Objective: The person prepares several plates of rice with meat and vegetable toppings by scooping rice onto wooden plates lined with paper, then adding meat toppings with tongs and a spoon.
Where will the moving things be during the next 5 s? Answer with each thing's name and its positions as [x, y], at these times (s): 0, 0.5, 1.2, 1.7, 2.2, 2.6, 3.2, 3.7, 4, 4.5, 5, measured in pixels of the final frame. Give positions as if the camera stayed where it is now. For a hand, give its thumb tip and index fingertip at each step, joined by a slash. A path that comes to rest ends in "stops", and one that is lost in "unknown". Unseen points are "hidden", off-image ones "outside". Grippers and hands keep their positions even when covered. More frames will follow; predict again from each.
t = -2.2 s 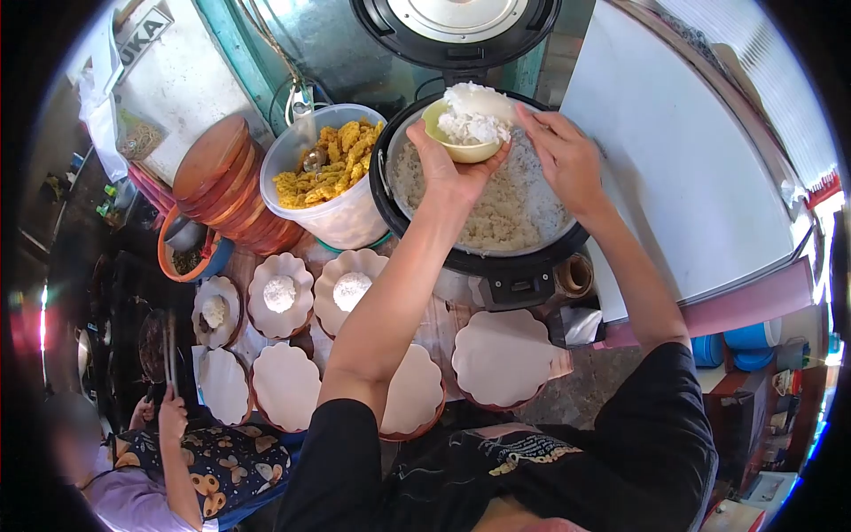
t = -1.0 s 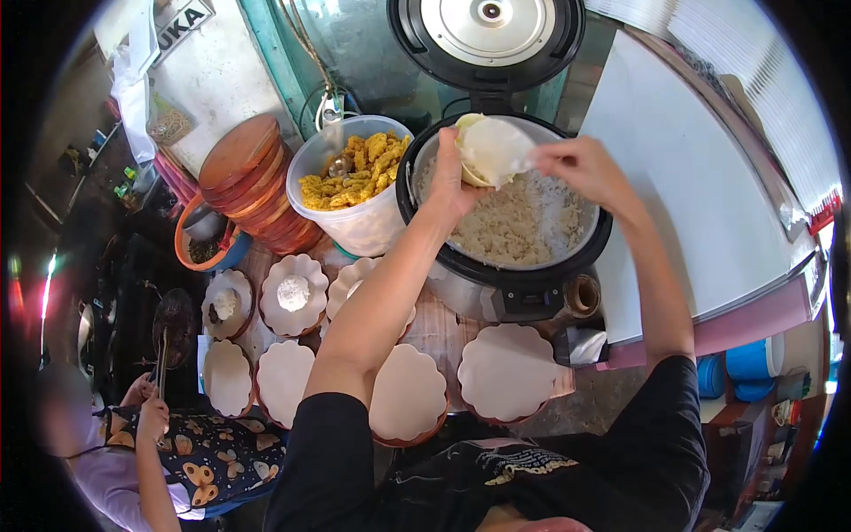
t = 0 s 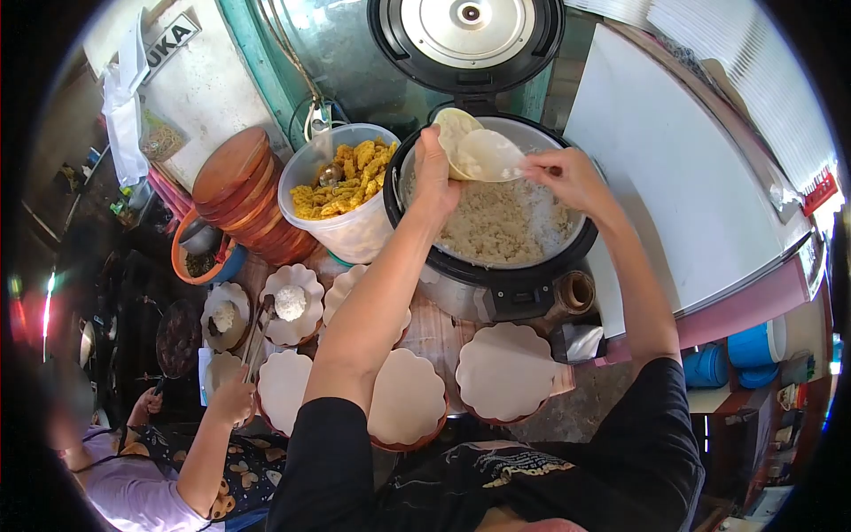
small pale yellow bowl: [459, 142] [467, 150] [319, 396] [211, 401] [207, 389] [260, 334] [355, 251] hidden hidden hidden hidden
white rice paddle: [493, 156] [502, 141] hidden hidden hidden hidden hidden hidden hidden hidden hidden
wooden plate with scalloped paper liner: [223, 376] [223, 376] [223, 376] [223, 376] [223, 376] [223, 376] [223, 376] [206, 396] [209, 394] [201, 398] [216, 394]
left hand: [431, 126]/[454, 126] [435, 126]/[457, 128] [296, 400]/[320, 378] [210, 402]/[206, 397] [222, 383]/[199, 380] [276, 370]/[231, 318] [230, 428]/[230, 426] [273, 410]/[274, 397] [296, 404]/[300, 392] [283, 405]/[285, 402] [241, 422]/[240, 420]
right hand: [525, 169]/[522, 161] [526, 160]/[526, 152] [522, 206]/[524, 178] [446, 262]/[454, 230] [392, 321]/[395, 288] [261, 313]/[266, 284] [333, 276]/[338, 256] [355, 424]/[350, 420] [369, 443]/[367, 439] [368, 447]/[365, 442] [364, 427]/[360, 422]

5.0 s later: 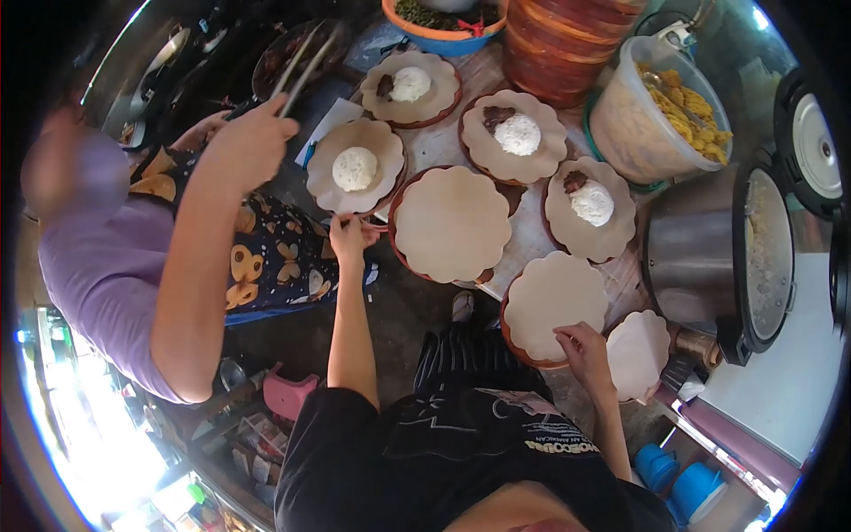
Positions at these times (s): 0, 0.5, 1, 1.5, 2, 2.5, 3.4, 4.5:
gray bowl of orange relish: [449, 4] [449, 4] outside [433, 61] [402, 258] [395, 258] [397, 254] [410, 267]
red-handled metal tongs: [471, 27] [471, 27] [471, 27] [471, 27] [459, 3] outside outside outside
wooden plate with scalloped paper liner: [355, 166] [348, 148] stops
left hand: [360, 218]/[358, 213] [459, 15]/[462, 21] outside [390, 94]/[390, 90] [364, 290]/[362, 269] [359, 293]/[353, 272] [357, 285]/[354, 266] [364, 297]/[363, 273]
right hand: [561, 339]/[559, 330] [577, 199]/[575, 180] [569, 176]/[566, 164] [502, 29]/[500, 25] [469, 4]/[471, 5] outside outside [483, 3]/outside

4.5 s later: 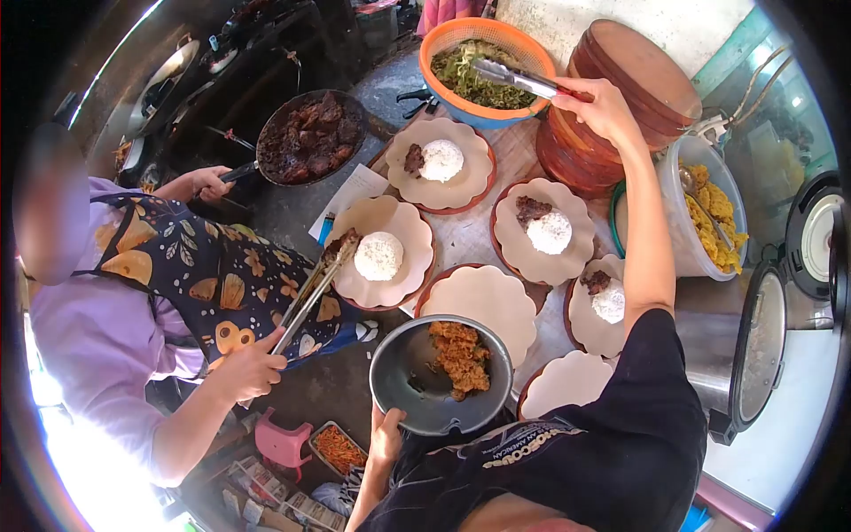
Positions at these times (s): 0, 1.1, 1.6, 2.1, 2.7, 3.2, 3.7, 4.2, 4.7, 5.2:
gray bowl of orange relish: [440, 375] [446, 374] [445, 368] [448, 370] [476, 393] [494, 404] [498, 405] [503, 405] stops
red-handled metal tongs: [529, 81] [471, 127] [510, 88] [515, 78] [596, 127] [597, 219] [604, 211] [616, 215] [626, 243] [612, 221]
left hand: [400, 413]/[396, 385] [405, 412]/[402, 387] [406, 408]/[402, 382] [406, 408]/[405, 382] [423, 418]/[423, 389] [438, 424]/[440, 395] [442, 426]/[442, 395] [447, 425]/[447, 393] [449, 427]/[448, 393] [450, 431]/[451, 402]
right hand: [556, 101]/[552, 85] [494, 134]/[490, 123] [525, 85]/[526, 81] [540, 85]/[539, 81] [614, 149]/[616, 131] [617, 238]/[617, 223] [623, 228]/[621, 216] [635, 232]/[633, 221] [647, 263]/[644, 256] [623, 244]/[625, 229]

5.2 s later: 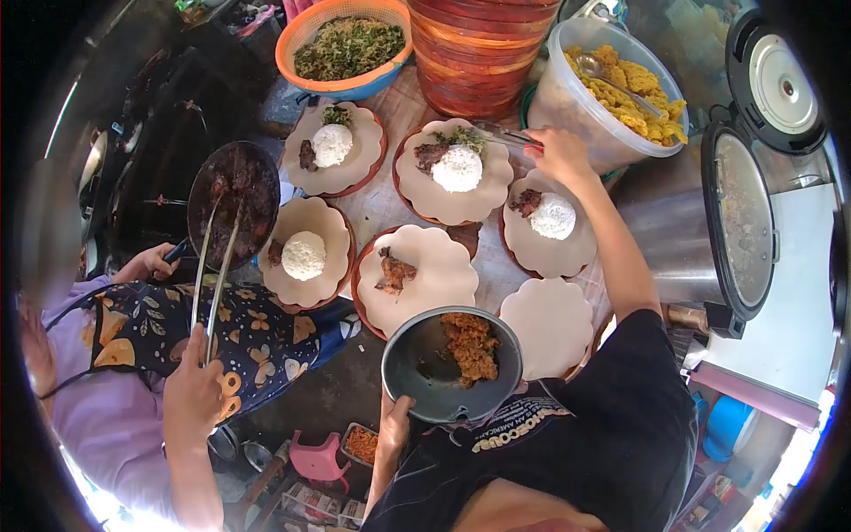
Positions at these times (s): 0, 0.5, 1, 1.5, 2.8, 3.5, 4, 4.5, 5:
gray bowl of orange relish: [451, 364] [451, 366] [426, 361] [429, 358] [424, 362] [422, 392] [437, 410] [405, 421] [393, 412]
red-handled metal tongs: [508, 134] [462, 81] [355, 51] [352, 36] [360, 47] [480, 100] [436, 226] [315, 219] [311, 211]
left hand: [408, 401]/[404, 371] [409, 402]/[400, 368] [392, 402]/[387, 376] [391, 396]/[385, 368] [386, 399]/[380, 369] [386, 424]/[383, 397] [404, 441]/[399, 418] [385, 455]/[376, 433] [371, 446]/[362, 422]
right hand: [530, 153]/[528, 137] [491, 96]/[491, 79] [373, 47]/[375, 45] [368, 33]/[380, 28] [385, 44]/[382, 38] [522, 123]/[517, 94] [475, 236]/[466, 210] [338, 221]/[334, 205] [334, 214]/[329, 198]

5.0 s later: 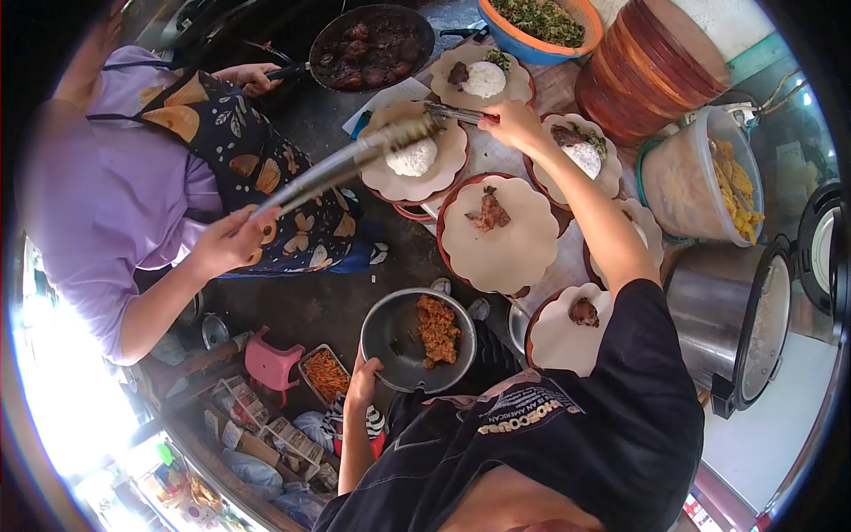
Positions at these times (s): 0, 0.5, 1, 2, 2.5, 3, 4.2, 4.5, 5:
gray bowl of orange relish: [418, 340] [419, 314] [421, 299] [417, 313] [424, 307] [425, 298] [419, 319] [426, 325] [426, 314]
red-handled metal tongs: [460, 114] [559, 34] [555, 27] [458, 125] [571, 38] [547, 24] [604, 208] [564, 238] [569, 240]
left hand: [378, 364]/[378, 337] [379, 339]/[380, 311] [378, 324]/[380, 303] [375, 335]/[376, 308] [382, 328]/[383, 300] [382, 319]/[382, 293] [375, 337]/[379, 315] [380, 318]/[410, 320] [584, 369]/[573, 363]
right hand: [481, 128]/[481, 114] [570, 51]/[575, 43] [571, 39]/[574, 35] [481, 138]/[480, 123] [588, 60]/[591, 48] [566, 29]/[564, 27] [622, 236]/[627, 216] [583, 261]/[587, 243] [584, 263]/[589, 240]

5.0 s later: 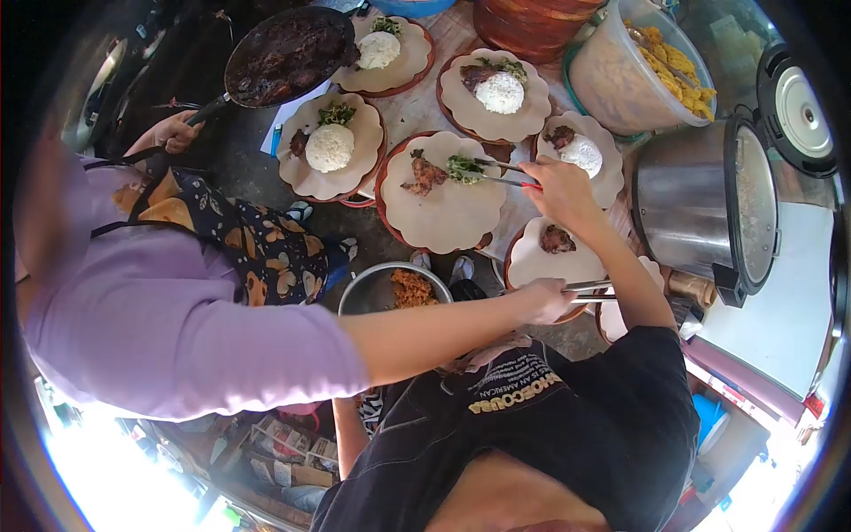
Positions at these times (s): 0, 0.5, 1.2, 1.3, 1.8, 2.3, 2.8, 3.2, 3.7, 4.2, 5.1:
gray bowl of orange relish: [395, 293] [402, 278] [374, 289] [370, 282] [373, 255] [376, 259] [374, 257] [382, 289] [390, 290] [408, 279] [417, 285]
red-handled metal tongs: [503, 173] [559, 84] outside outside outside outside outside outside outside [647, 104] [627, 145]
left hand: [569, 296]/[558, 294] [578, 306]/[576, 298] [503, 283]/[499, 277] [505, 277]/[504, 269] [563, 250]/[568, 241] [552, 248]/[558, 236] [547, 250]/[556, 236] [407, 275]/[413, 251] [348, 320]/[345, 297] [364, 306]/[366, 282] [371, 309]/[375, 284]
right hand: [527, 191]/[525, 166] [589, 103]/[581, 83] outside outside outside outside outside outside outside [661, 130]/[666, 117] [644, 164]/[646, 157]

